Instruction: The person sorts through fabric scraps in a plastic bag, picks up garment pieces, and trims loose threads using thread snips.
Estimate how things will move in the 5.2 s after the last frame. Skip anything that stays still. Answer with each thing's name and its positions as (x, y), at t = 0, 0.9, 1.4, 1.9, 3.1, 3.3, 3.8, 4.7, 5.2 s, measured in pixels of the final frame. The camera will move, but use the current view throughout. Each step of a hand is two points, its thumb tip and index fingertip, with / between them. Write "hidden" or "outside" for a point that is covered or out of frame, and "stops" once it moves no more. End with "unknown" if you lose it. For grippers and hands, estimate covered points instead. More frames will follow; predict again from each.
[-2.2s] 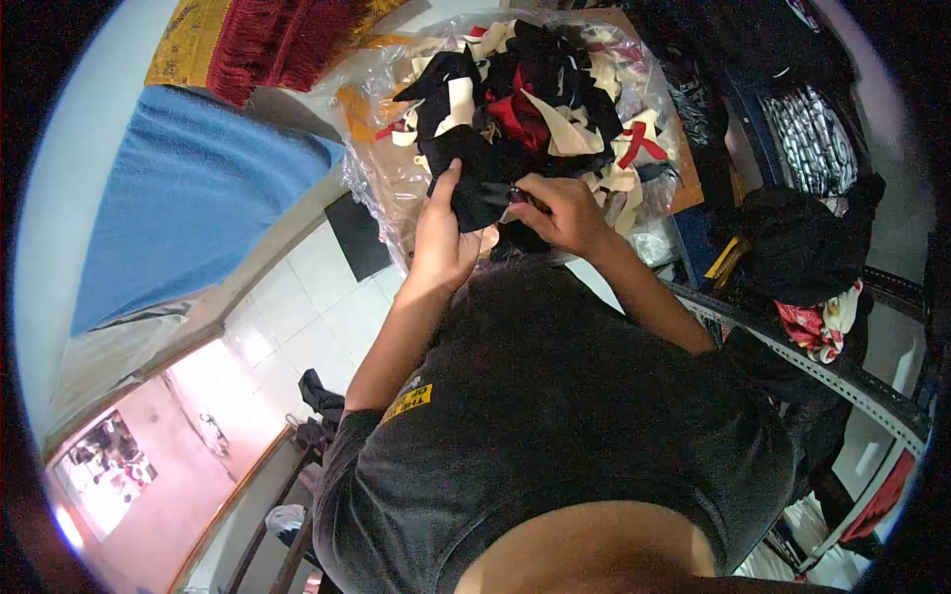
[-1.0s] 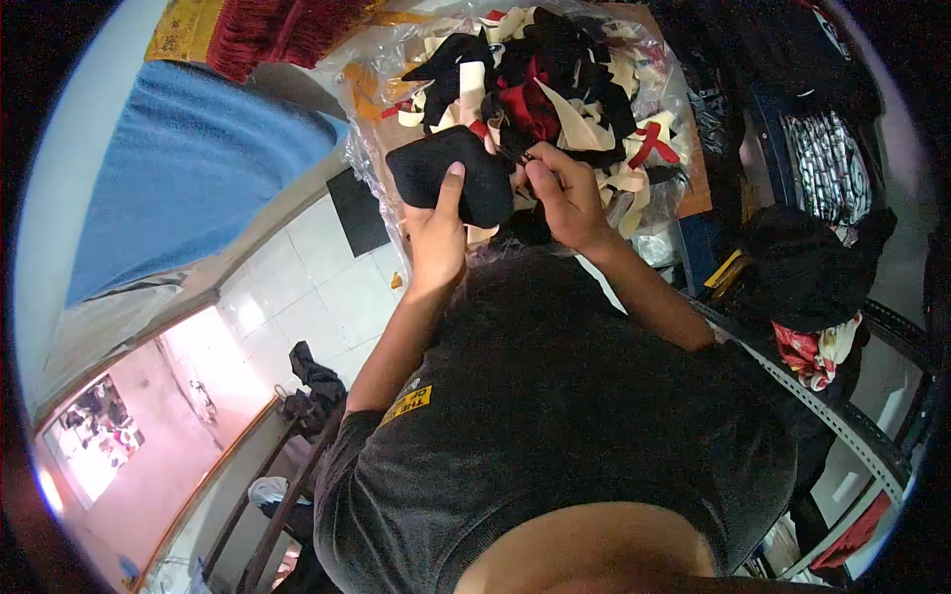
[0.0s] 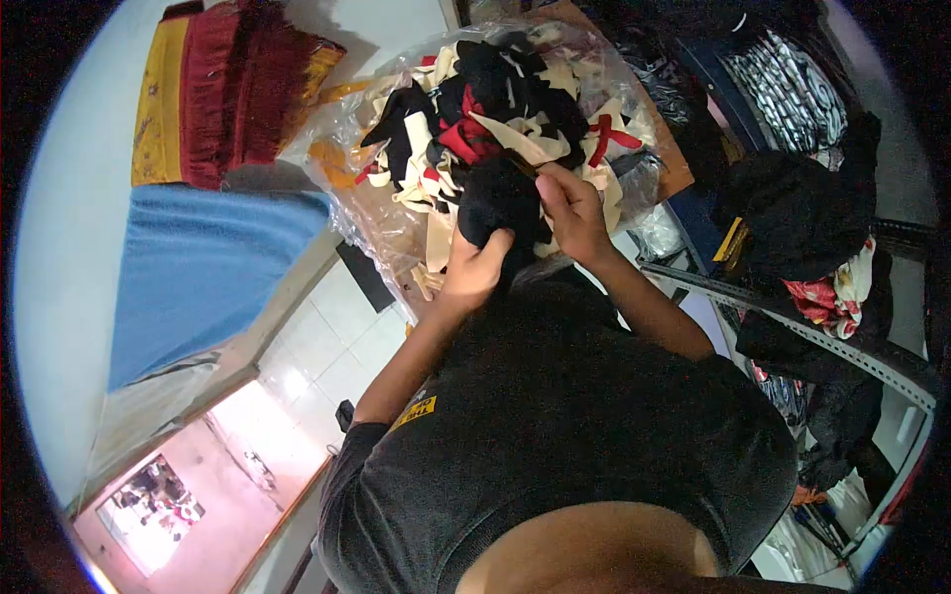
black fabric garment piece: (498, 205) (537, 211) (520, 214) (555, 205) (544, 218) (538, 217) (538, 203) (467, 217) (463, 221)
black thread snips: (525, 166) (564, 181) (551, 183) (588, 176) (559, 195) (549, 197) (556, 162) (496, 188) (484, 216)
left hand: (507, 232)/(496, 186) (546, 195)/(544, 191) (521, 191)/(529, 193) (561, 182)/(565, 185) (555, 206)/(548, 197) (546, 209)/(541, 195) (548, 184)/(546, 177) (454, 206)/(454, 192) (452, 205)/(454, 189)
right hand: (536, 180)/(532, 187) (572, 188)/(569, 194) (559, 189)/(560, 193) (592, 187)/(589, 192) (565, 201)/(574, 199) (556, 203)/(565, 200) (560, 170)/(549, 166) (501, 202)/(502, 215) (488, 231)/(495, 237)

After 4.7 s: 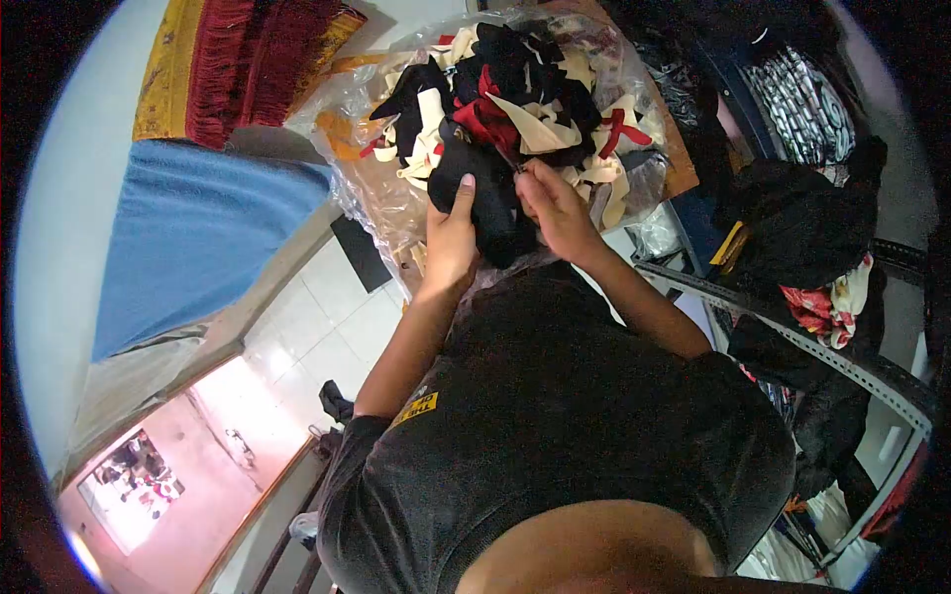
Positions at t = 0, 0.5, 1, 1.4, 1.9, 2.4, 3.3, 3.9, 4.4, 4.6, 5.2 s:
black fabric garment piece: (481, 193) (479, 196) (461, 209) (457, 213) (469, 206) (417, 191) (440, 203) (446, 200) (416, 203) (415, 201) (426, 197)
black thread snips: (516, 165) (502, 192) (479, 216) (494, 183) (513, 168) (473, 210) (474, 213) (484, 194) (449, 228) (445, 235) (460, 222)
left hand: (470, 181)/(469, 167) (470, 178)/(471, 163) (442, 183)/(459, 176) (443, 183)/(470, 186) (476, 205)/(469, 183) (443, 196)/(445, 182) (454, 211)/(462, 185) (463, 217)/(458, 182) (455, 225)/(445, 187) (450, 218)/(436, 180) (451, 207)/(452, 180)
right hand: (521, 180)/(519, 193) (505, 207)/(510, 214) (481, 232)/(488, 221) (499, 194)/(491, 209) (507, 184)/(508, 191) (478, 227)/(478, 226) (481, 225)/(483, 213) (487, 206)/(487, 200) (454, 242)/(454, 222) (448, 251)/(454, 231) (467, 235)/(468, 222)

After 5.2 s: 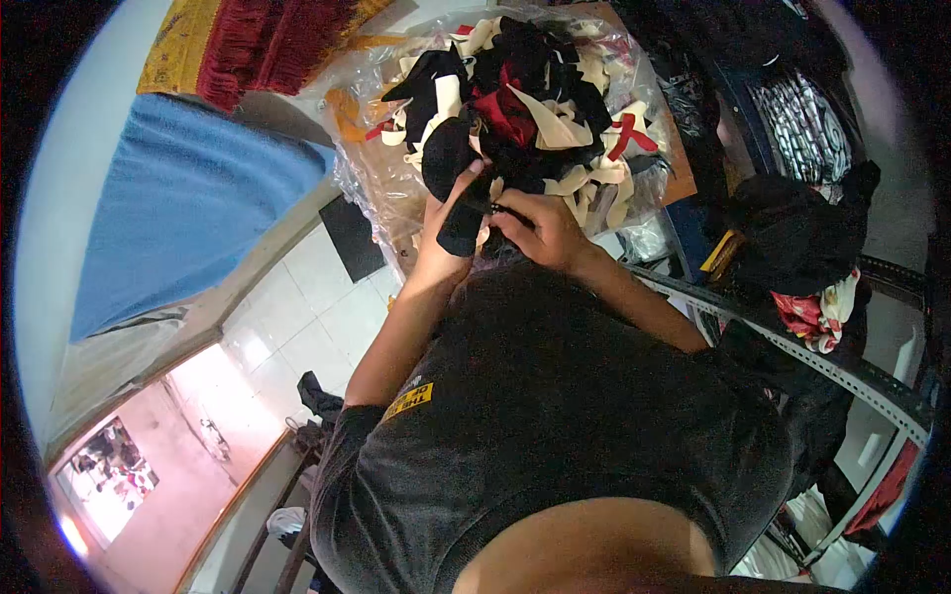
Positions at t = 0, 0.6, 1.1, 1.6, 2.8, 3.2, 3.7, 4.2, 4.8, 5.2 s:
black fabric garment piece: (456, 178) (472, 183) (479, 183) (488, 181) (520, 174) (539, 180) (517, 189) (520, 194) (525, 205) (524, 205)
black thread snips: (490, 206) (497, 234) (500, 241) (505, 237) (563, 150) (572, 151) (551, 162) (545, 166) (543, 178) (541, 177)
left hand: (483, 190)/(483, 164) (504, 206)/(495, 161) (508, 211)/(498, 165) (508, 193)/(509, 162) (517, 178)/(478, 130) (550, 209)/(552, 160) (498, 166)/(501, 159) (511, 175)/(513, 168) (525, 187)/(522, 174) (523, 186)/(520, 171)
right hand: (497, 220)/(497, 207) (498, 248)/(502, 233) (497, 257)/(502, 243) (505, 253)/(507, 235) (562, 159)/(541, 156) (573, 155)/(558, 167) (540, 175)/(538, 189) (551, 178)/(551, 184) (543, 186)/(548, 188) (538, 185)/(547, 186)

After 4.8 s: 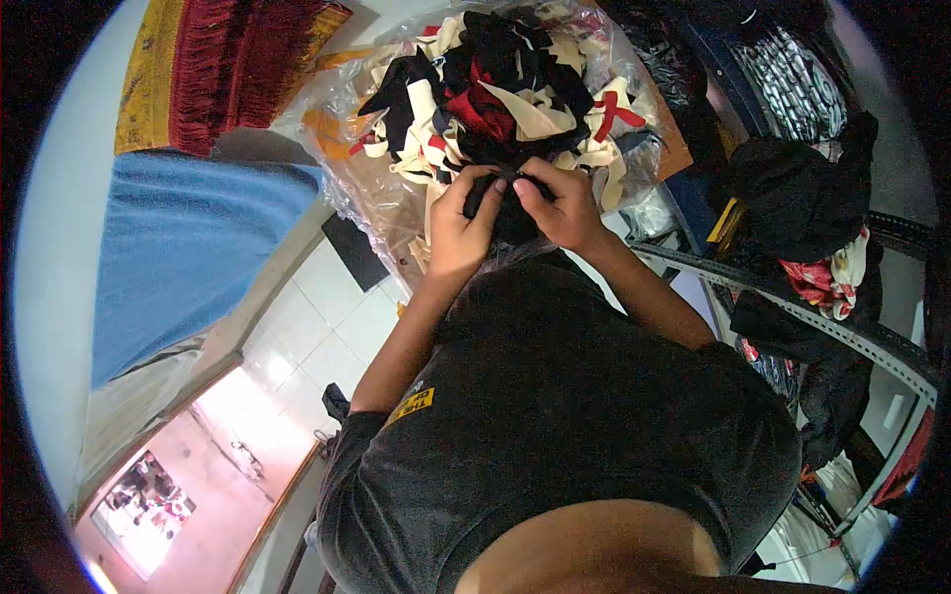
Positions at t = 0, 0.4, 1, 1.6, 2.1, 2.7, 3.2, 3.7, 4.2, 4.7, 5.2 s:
black fabric garment piece: (502, 206) (501, 207) (501, 206) (502, 207) (500, 208) (499, 209) (499, 211) (498, 210) (498, 209) (496, 210) (495, 184)
black thread snips: (516, 177) (513, 176) (513, 176) (512, 175) (508, 177) (507, 178) (507, 179) (506, 178) (509, 176) (504, 174) (532, 148)
right hand: (516, 186)/(524, 186) (511, 185)/(522, 184) (511, 182)/(523, 186) (509, 185)/(519, 183) (505, 186)/(518, 184) (503, 189)/(515, 185) (504, 187)/(513, 186) (504, 186)/(513, 184) (505, 186)/(516, 185) (502, 185)/(511, 180) (532, 156)/(530, 162)

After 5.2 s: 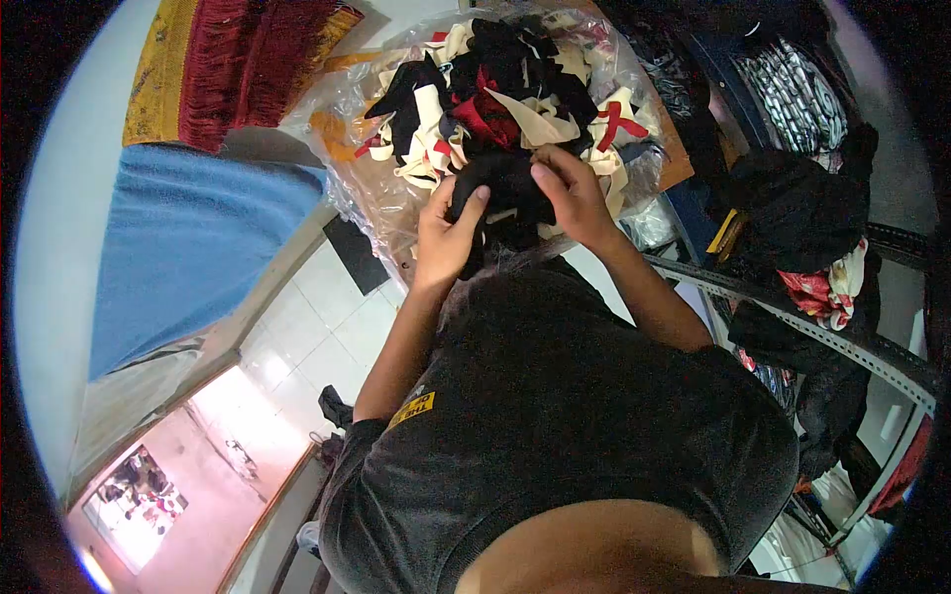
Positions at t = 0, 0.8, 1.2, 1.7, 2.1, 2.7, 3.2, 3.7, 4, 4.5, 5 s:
black fabric garment piece: (499, 190) (495, 209) (496, 214) (495, 210) (494, 209) (495, 208) (499, 212) (503, 212) (506, 216) stops
black thread snips: (536, 156) (515, 181) (515, 185) (512, 181) (511, 176) (511, 177) (511, 180) (516, 181) (518, 183) stops
left hand: (487, 194)/(487, 185) (479, 192)/(476, 179) (483, 193)/(476, 183) (483, 191)/(478, 181) (485, 189)/(478, 178) (485, 190)/(477, 178) (489, 197)/(483, 180) (494, 199)/(487, 182) (496, 202)/(489, 185) stops
right hand: (536, 164)/(535, 169) (512, 194)/(516, 192) (510, 197)/(516, 195) (506, 192)/(513, 189) (506, 186)/(514, 184) (504, 187)/(513, 185) (506, 190)/(514, 185) (507, 193)/(516, 189) (510, 197)/(518, 190) stops

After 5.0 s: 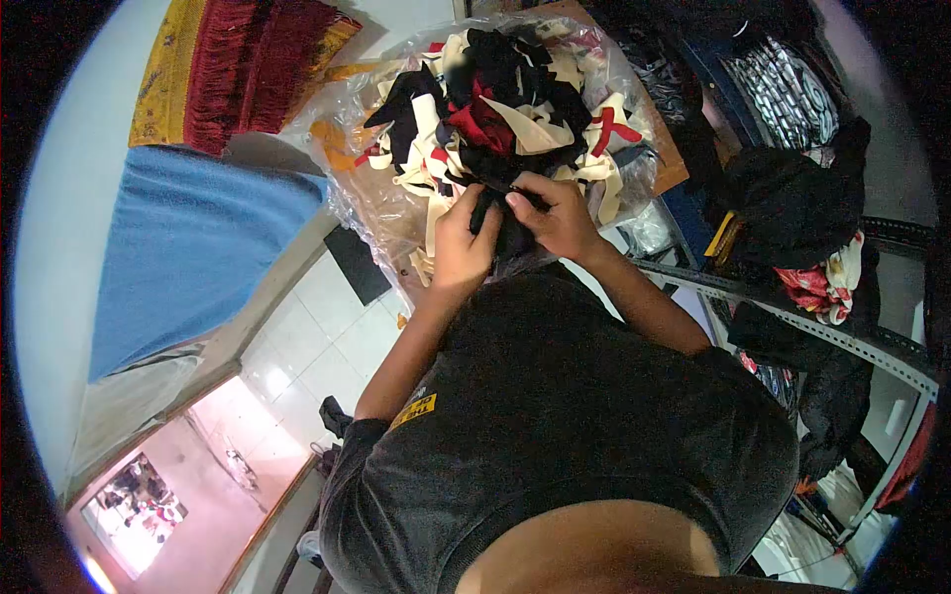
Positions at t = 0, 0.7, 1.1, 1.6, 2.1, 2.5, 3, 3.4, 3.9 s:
black fabric garment piece: (505, 220) (506, 225) (505, 226) (512, 223) (532, 216) (469, 271) (451, 317) (446, 309) (458, 277)
black thread snips: (514, 190) (515, 197) (516, 199) (523, 195) (549, 192) (486, 250) (471, 297) (463, 291) (483, 247)
left hand: (495, 208)/(489, 190) (498, 212)/(492, 196) (496, 212)/(491, 196) (505, 207)/(498, 189) (526, 208)/(521, 194) (466, 255)/(470, 238) (450, 300)/(454, 286) (443, 294)/(451, 272) (455, 253)/(457, 241)
right hand: (508, 203)/(513, 197) (510, 209)/(517, 204) (507, 210)/(518, 205) (516, 206)/(525, 201) (542, 201)/(549, 201) (479, 257)/(484, 253) (460, 307)/(463, 300) (453, 297)/(463, 302) (476, 258)/(484, 253)

